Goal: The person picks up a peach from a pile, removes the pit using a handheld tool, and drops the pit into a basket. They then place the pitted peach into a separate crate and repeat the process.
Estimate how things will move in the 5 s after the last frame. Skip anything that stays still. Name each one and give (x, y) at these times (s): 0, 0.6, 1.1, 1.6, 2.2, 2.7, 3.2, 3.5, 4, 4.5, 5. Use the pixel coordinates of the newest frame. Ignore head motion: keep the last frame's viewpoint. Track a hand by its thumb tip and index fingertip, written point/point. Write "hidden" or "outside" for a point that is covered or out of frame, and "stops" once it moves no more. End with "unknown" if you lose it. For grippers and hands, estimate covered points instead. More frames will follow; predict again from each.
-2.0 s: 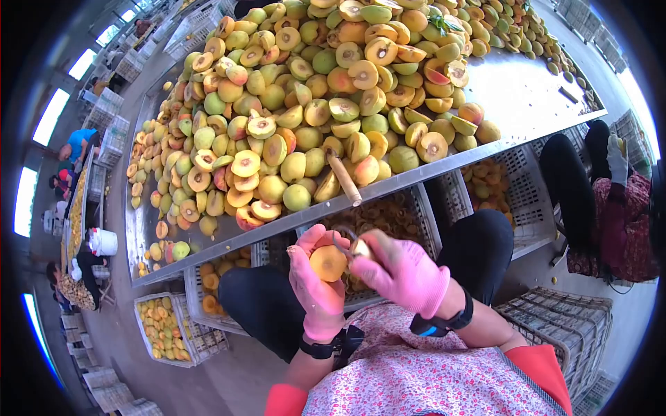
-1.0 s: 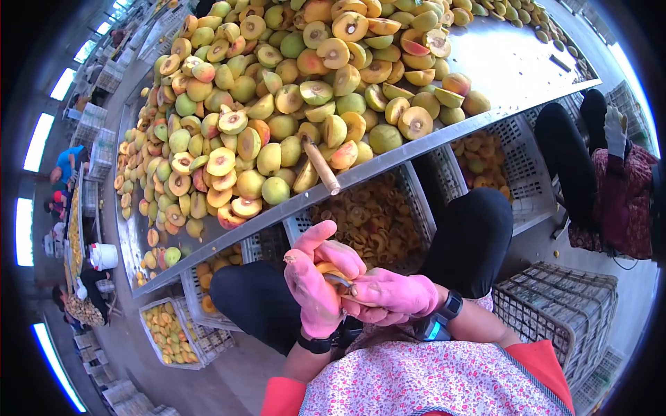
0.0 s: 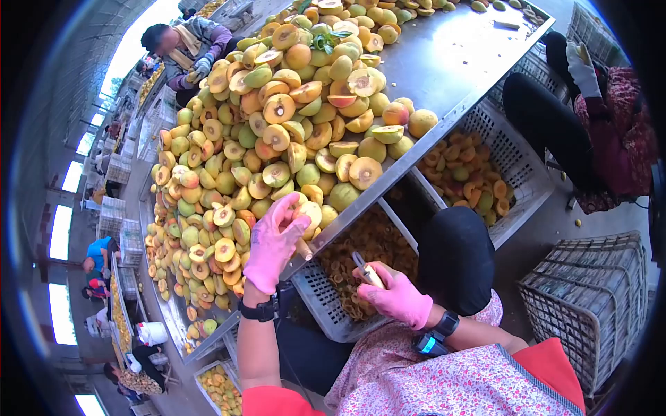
wooden-handled loop pitting tool: (366, 270) (374, 276) (352, 310) (355, 325) (349, 332) (349, 337) (363, 302) (363, 303) (366, 304) (372, 267) (332, 273)
blushed yellow peach half: (306, 216) (332, 293) (339, 304) (337, 314) (336, 325) (317, 308) hidden hidden hidden hidden hidden
yellow peach half: hidden hidden hidden hidden hidden hidden hidden hidden (224, 229) (317, 245) (312, 264)
peach pit: hidden (332, 295) (342, 305) hidden hidden (348, 326) hidden hidden hidden hidden hidden
left hand: (308, 221)/(298, 203) (302, 288)/(341, 273) (311, 305)/(338, 287) (330, 324)/(333, 293) (310, 313)/(345, 317) (278, 296)/(313, 292) (198, 346)/(195, 339) (204, 256)/(195, 247) (232, 237)/(220, 219) (309, 235)/(326, 222) (281, 257)/(313, 241)
right hand: (358, 293)/(357, 283) (371, 297)/(372, 284) (354, 326)/(367, 314) (353, 335)/(366, 326) (353, 336)/(358, 349) (356, 347)/(352, 336) (365, 315)/(368, 295) (363, 315)/(371, 304) (369, 317)/(378, 306) (367, 289)/(381, 277) (329, 293)/(345, 282)

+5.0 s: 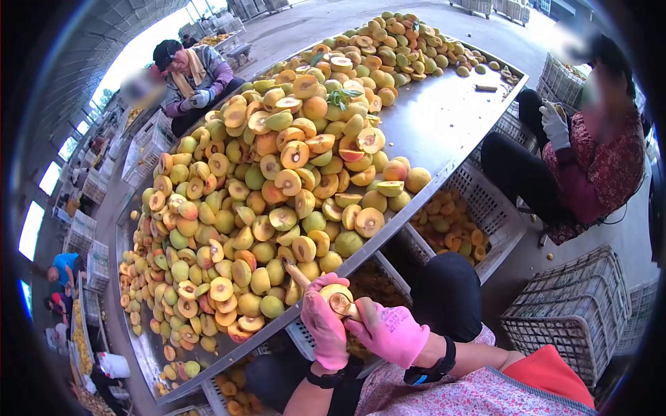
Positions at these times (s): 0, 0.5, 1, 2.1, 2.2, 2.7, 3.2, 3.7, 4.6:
wooden-handled loop pitting tool: (351, 309) (338, 311) (345, 321) (350, 333) (350, 334) (358, 349) (379, 340) (377, 338) (358, 327)
yellow peach half: (335, 300) (323, 304) (329, 309) (337, 322) (336, 321) (330, 318) (229, 370) hidden hidden
yellow peach half: (221, 289) (221, 289) (221, 289) (221, 289) (221, 289) (221, 289) (221, 289) (221, 289) (336, 319)
peach pit: (339, 304) (327, 307) hidden hidden hidden (343, 347) hidden hidden hidden
left hand: (308, 292)/(332, 280) (296, 302)/(320, 286) (310, 300)/(330, 293) (319, 309)/(340, 304) (316, 308)/(339, 304) (299, 306)/(329, 298) (196, 375)/(219, 350) (213, 306)/(197, 299) (301, 308)/(332, 297)
right hand: (349, 327)/(363, 316) (337, 329)/(351, 318) (340, 334)/(353, 329) (353, 342)/(356, 355) (351, 346)/(353, 354) (358, 363)/(353, 350) (375, 356)/(376, 342) (373, 353)/(378, 340) (360, 346)/(366, 331)

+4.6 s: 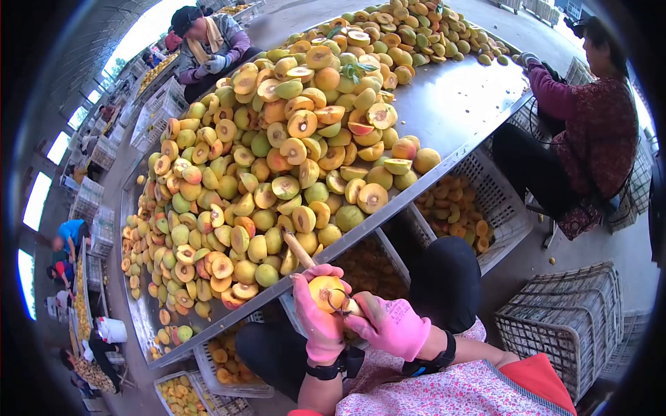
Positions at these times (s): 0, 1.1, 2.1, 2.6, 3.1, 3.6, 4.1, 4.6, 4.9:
wooden-handled loop pitting tool: (348, 305) (347, 319) (370, 336) (368, 336) (358, 306) (327, 271) (316, 279) (320, 297) (353, 322)
yellow peach half: (327, 293) (336, 308) hidden hidden hidden hidden hidden hidden hidden
yellow-green peach half: (239, 238) (239, 238) (239, 238) (239, 240) (258, 254) (311, 258) (296, 262) (298, 274) (307, 279)
peach pit: hidden hidden hidden hidden hidden (315, 264) (299, 268) (301, 287) (341, 301)
left hand: (292, 278)/(325, 271) (301, 286)/(343, 296) (204, 338)/(201, 333) (241, 258)/(241, 221) (269, 250)/(272, 246) (284, 250)/(315, 237) (276, 265)/(301, 245) (278, 283)/(313, 258) (279, 276)/(321, 257)
right hand: (348, 324)/(356, 309) (348, 328)/(349, 340) (373, 356)/(366, 357) (371, 351)/(362, 353) (355, 322)/(355, 319) (325, 292)/(335, 276) (311, 295)/(326, 291) (324, 290)/(334, 322) (359, 330)/(356, 348)

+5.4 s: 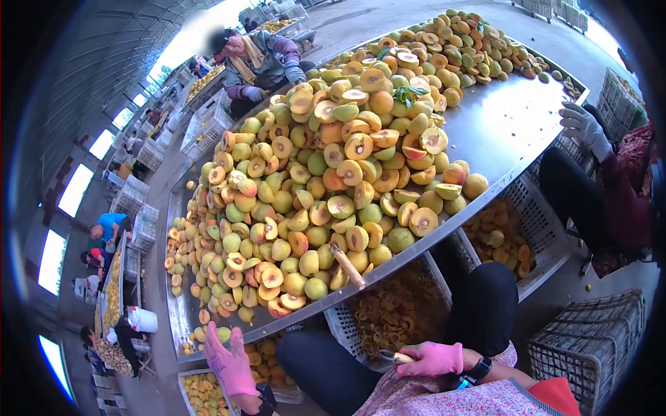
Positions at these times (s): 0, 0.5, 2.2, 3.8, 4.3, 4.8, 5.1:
wooden-handled loop pitting tool: (398, 357) (405, 346) hidden hidden hidden (428, 346) (401, 336)
orange peach half: hidden (290, 235) (404, 289) hidden hidden hidden hidden
left hand: (231, 329)/(216, 320) (302, 247)/(302, 241) (383, 310)/(380, 277) unknown
right hand: (397, 373)/(398, 366) (404, 359)/(408, 354) (401, 305)/(401, 333) unknown

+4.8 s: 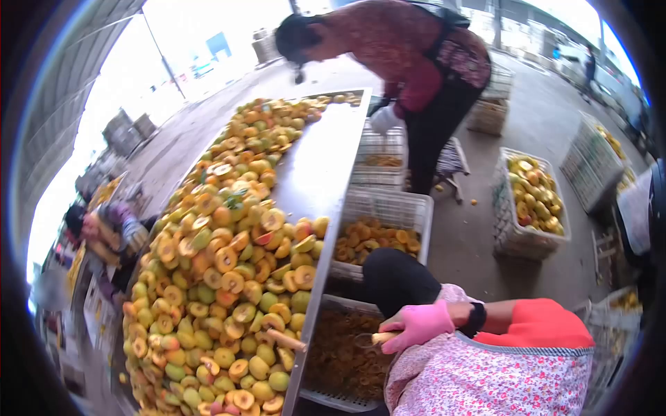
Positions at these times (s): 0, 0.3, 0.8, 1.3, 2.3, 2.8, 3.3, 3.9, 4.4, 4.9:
wooden-handled loop pitting tool: (379, 338) (355, 350) (312, 391) (321, 383) (331, 391) (324, 371) (335, 379) (347, 378) (356, 382) (351, 376)
pale yellow peach half: hidden outside (293, 400) (301, 391) (309, 394) (303, 398) (323, 386) (336, 384) (346, 388) (340, 386)
peach pit: hidden outside (298, 398) (304, 388) (312, 393) (305, 397) (325, 385) (338, 383) (347, 387) (342, 382)
left hand: outside/(220, 415) outside/(215, 411) (280, 411)/(275, 392) (291, 405)/(284, 388) (296, 403)/(293, 390) (281, 412)/(286, 388) (293, 401)/(305, 375) (307, 389)/(328, 373) (316, 382)/(349, 377) (307, 384)/(339, 375)
right hand: (382, 350)/(385, 344) (356, 359)/(362, 356) (326, 400)/(317, 386) (332, 394)/(331, 381) (339, 400)/(344, 393) (333, 382)/(331, 376) (348, 383)/(334, 372) (361, 383)/(357, 369) (368, 387)/(355, 376) (363, 381)/(362, 370)

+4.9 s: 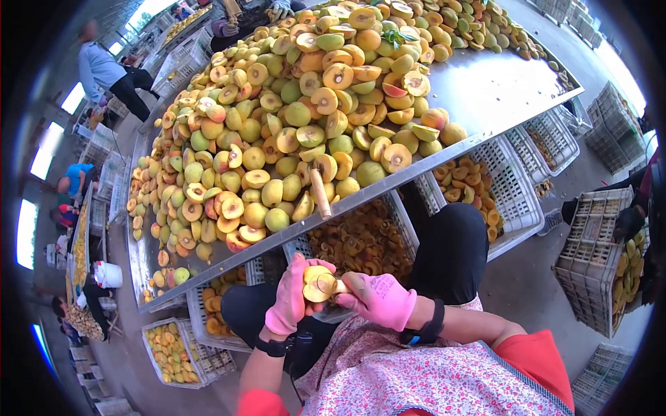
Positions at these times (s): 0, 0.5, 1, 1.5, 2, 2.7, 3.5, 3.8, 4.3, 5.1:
wooden-handled loop pitting tool: (337, 285) (326, 290) (325, 293) (320, 298) (329, 290) (308, 303) (340, 302) (345, 282) (347, 285) hidden
pale yellow peach half: (318, 284) (308, 288) (311, 289) (309, 292) (319, 290) (302, 295) (296, 286) (282, 307) hidden hidden
left hand: (295, 254)/(330, 272) (285, 272)/(308, 268) (285, 279)/(305, 273) (291, 280)/(302, 280) (303, 276)/(312, 276) (286, 282)/(300, 283) (268, 277)/(291, 269) (246, 296)/(275, 290) (205, 306)/(208, 301) (209, 286)/(208, 295)
right hand: (340, 301)/(350, 289) (325, 304)/(336, 294) (322, 307)/(335, 297) (318, 309)/(332, 303) (326, 303)/(340, 292) (310, 305)/(325, 320) (337, 317)/(343, 319) (343, 294)/(347, 297) (345, 295)/(348, 299) (330, 278)/(338, 286)

